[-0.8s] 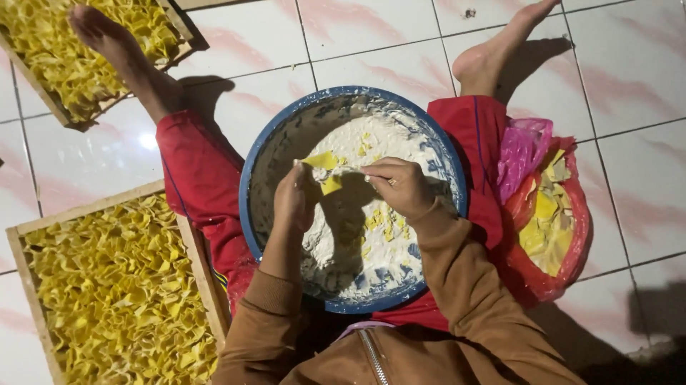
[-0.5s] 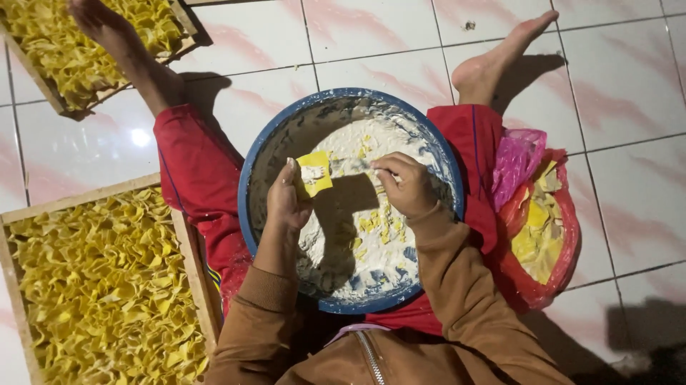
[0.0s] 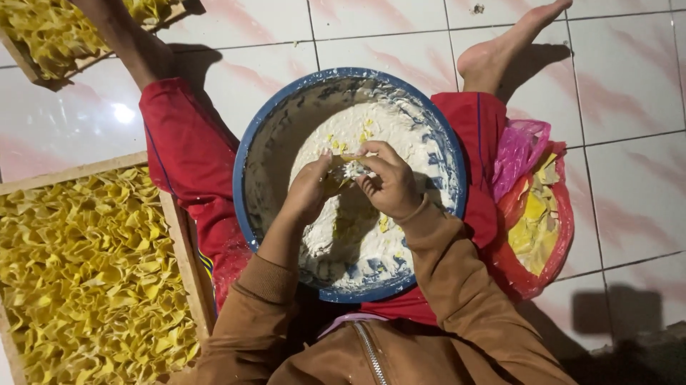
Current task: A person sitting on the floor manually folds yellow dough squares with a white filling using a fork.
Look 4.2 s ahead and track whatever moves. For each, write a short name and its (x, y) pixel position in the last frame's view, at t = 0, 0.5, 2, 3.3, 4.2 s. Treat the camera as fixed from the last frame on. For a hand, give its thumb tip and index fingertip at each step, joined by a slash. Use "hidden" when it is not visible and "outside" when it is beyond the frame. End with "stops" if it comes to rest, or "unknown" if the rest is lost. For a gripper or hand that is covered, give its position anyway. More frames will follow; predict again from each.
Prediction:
yellow dough square: (338, 172) (346, 168) (344, 179) (234, 225) hidden
metal fork: (358, 169) (379, 163) (370, 155) (373, 162) (354, 159)
left hand: (330, 146)/(349, 161) (327, 158)/(339, 155) (343, 183)/(341, 174) (235, 226)/(227, 226) (187, 370)/(188, 383)
right hand: (354, 171)/(353, 160) (371, 164)/(373, 162) (370, 169)/(377, 186) (371, 165)/(367, 160) (363, 166)/(378, 187)

